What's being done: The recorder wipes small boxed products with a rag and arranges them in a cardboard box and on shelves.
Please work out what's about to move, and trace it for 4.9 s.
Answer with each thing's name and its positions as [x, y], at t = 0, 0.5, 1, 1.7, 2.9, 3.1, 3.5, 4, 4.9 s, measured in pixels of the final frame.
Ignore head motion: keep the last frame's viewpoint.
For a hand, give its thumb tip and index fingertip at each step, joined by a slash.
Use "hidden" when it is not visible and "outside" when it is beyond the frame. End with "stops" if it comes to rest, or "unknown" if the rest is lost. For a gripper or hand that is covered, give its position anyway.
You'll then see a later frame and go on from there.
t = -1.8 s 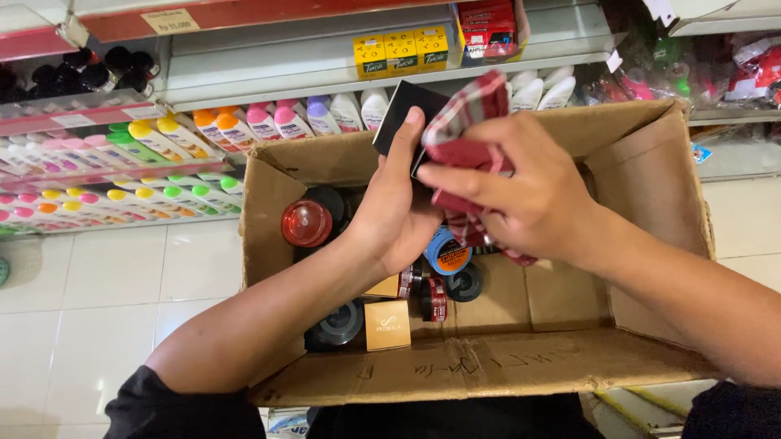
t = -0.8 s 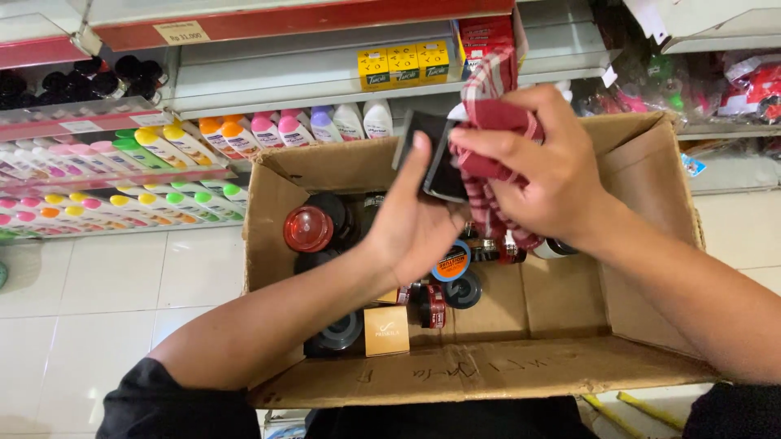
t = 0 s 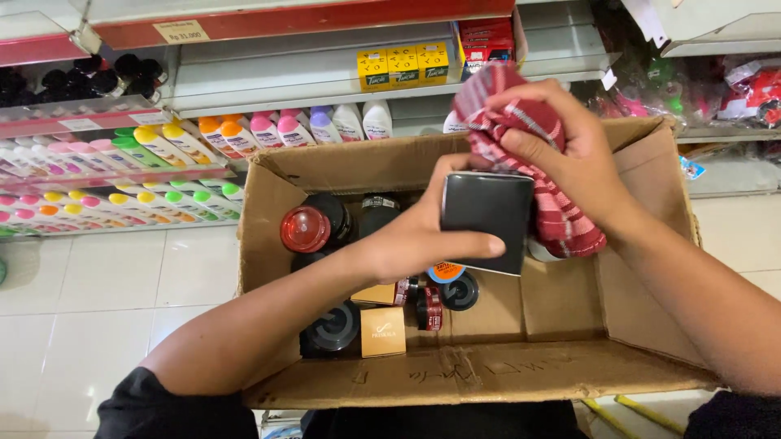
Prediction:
black product box: [486, 222] [434, 181] [443, 171] [474, 243] [433, 152] [441, 169] [437, 171] [433, 167] [436, 157]
red plaid rag: [527, 152] [492, 158] [516, 151] [488, 171] [511, 131] [518, 128] [498, 135] [504, 136] [514, 128]
left hand: [493, 246]/[482, 162] [438, 155]/[444, 144] [463, 218]/[442, 122] [466, 280]/[478, 197] [382, 110]/[427, 79] [398, 117]/[450, 97] [449, 168]/[432, 106] [428, 151]/[428, 113] [397, 122]/[434, 102]
right hand: [505, 137]/[500, 104] [477, 215]/[476, 136] [493, 176]/[506, 127] [475, 192]/[478, 144] [477, 176]/[512, 88] [494, 149]/[527, 84] [471, 188]/[494, 100] [468, 203]/[500, 95] [481, 171]/[515, 82]

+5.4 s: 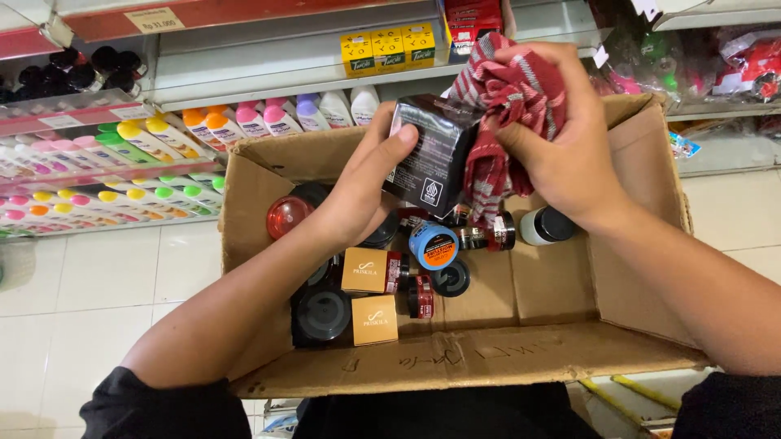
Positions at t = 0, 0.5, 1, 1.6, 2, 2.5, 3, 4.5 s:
black product box: [431, 154] [422, 151] [414, 141] [447, 150] [429, 132] [436, 141] [433, 162] [426, 197]
red plaid rag: [506, 116] [496, 130] [480, 129] [528, 113] [494, 121] [509, 129] [501, 120] [489, 156]
left hand: [406, 131]/[422, 115] [398, 134]/[402, 104] [397, 130]/[393, 106] [422, 152]/[418, 82] [401, 128]/[391, 66] [387, 114]/[403, 66] [397, 132]/[406, 112] [423, 160]/[446, 152]
right hand: [482, 125]/[508, 64] [470, 144]/[494, 70] [448, 194]/[490, 63] [496, 130]/[530, 46] [458, 186]/[496, 62] [482, 135]/[507, 62] [473, 135]/[505, 55] [487, 186]/[463, 114]

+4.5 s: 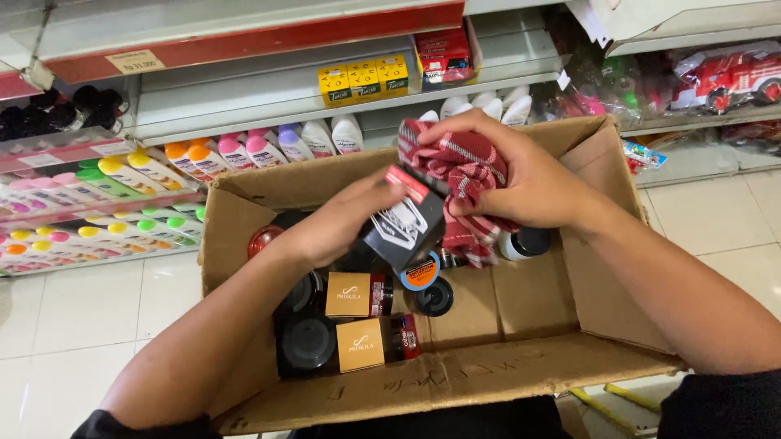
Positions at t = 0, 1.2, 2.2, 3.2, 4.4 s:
black product box: [403, 219] [378, 124] outside outside outside
red plaid rag: [464, 177] [494, 311] stops
left hand: [398, 185]/[420, 176] [398, 169]/[346, 96] [405, 23]/outside outside outside
right hand: [457, 207]/[430, 142] [446, 176]/[439, 132] outside outside outside

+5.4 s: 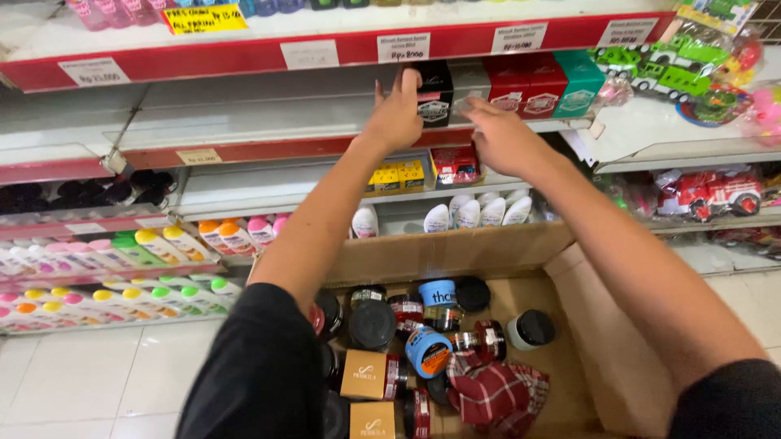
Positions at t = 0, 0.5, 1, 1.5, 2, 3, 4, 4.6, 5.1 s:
black product box: [432, 95] [426, 116] hidden hidden hidden hidden hidden hidden hidden
gold Casablanca box: [372, 421] [372, 421] [372, 421] [372, 421] [372, 421] [343, 400] [427, 287] [413, 306] [408, 307]
left hand: [414, 119]/[416, 80] [434, 246]/[444, 229] [427, 394]/[418, 391] [409, 410]/[406, 392] [352, 416]/[360, 404] outside/[331, 434] [423, 273]/[411, 228] [397, 287]/[424, 253] [391, 282]/[421, 253]
right hand: [480, 136]/[464, 110] [477, 240]/[466, 222] [452, 357]/[448, 347] [439, 401]/[438, 388] outside/[393, 414] outside/[375, 397] [455, 272]/[447, 234] [448, 283]/[436, 256] [447, 280]/[436, 254]

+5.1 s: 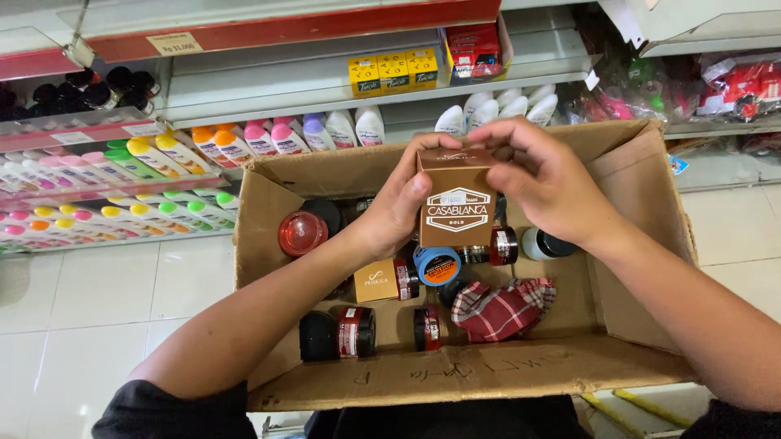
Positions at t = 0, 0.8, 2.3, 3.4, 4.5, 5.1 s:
red plaid rag: [502, 309] [499, 325] [472, 176] [471, 182] [485, 231] [496, 227]
gold Casablanca box: [456, 199] [442, 181] [427, 187] [424, 177] stops
left hand: [422, 176]/[452, 144] [386, 137]/[439, 126] [422, 137]/[450, 132] [408, 131]/[439, 129] [424, 151]/[422, 130] [435, 177]/[416, 136]
right hand: [486, 173]/[472, 144] [490, 324]/[466, 303] [442, 237]/[465, 174] [456, 211]/[431, 180] [461, 181]/[474, 162] [473, 158]/[478, 147]

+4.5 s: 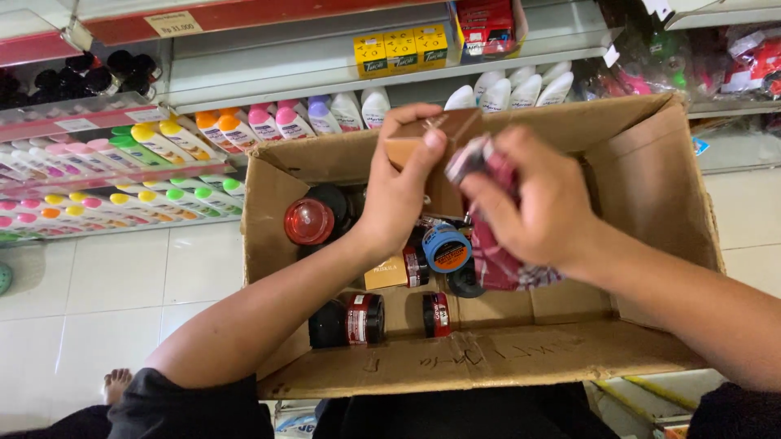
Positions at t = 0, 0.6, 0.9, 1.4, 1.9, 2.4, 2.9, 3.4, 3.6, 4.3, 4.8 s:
red plaid rag: [500, 219] [511, 215] [507, 221] [503, 223] [490, 214] [516, 204] [514, 213] [456, 241] [503, 187] [493, 223] [533, 201]
gold Casablanca box: [433, 161] [436, 164] [435, 162] [432, 158] [440, 160] [441, 179] [443, 186] [447, 175] [443, 187] [440, 161] [442, 162]
left hand: [437, 135]/[434, 113] [448, 162]/[428, 120] [450, 172]/[427, 119] [448, 168]/[423, 121] [432, 137]/[434, 111] [443, 134]/[455, 129] [458, 151]/[457, 140] [451, 141]/[456, 135] [449, 143]/[457, 140] [433, 120]/[444, 110] [408, 111]/[431, 107]
right hand: [476, 167]/[490, 147] [489, 143]/[494, 131] [486, 162]/[496, 149] [485, 156]/[493, 142] [465, 198]/[483, 167] [472, 186]/[488, 157] [489, 157]/[501, 139] [450, 235]/[468, 202] [465, 195]/[487, 158] [458, 218]/[469, 182] [484, 174]/[499, 146]

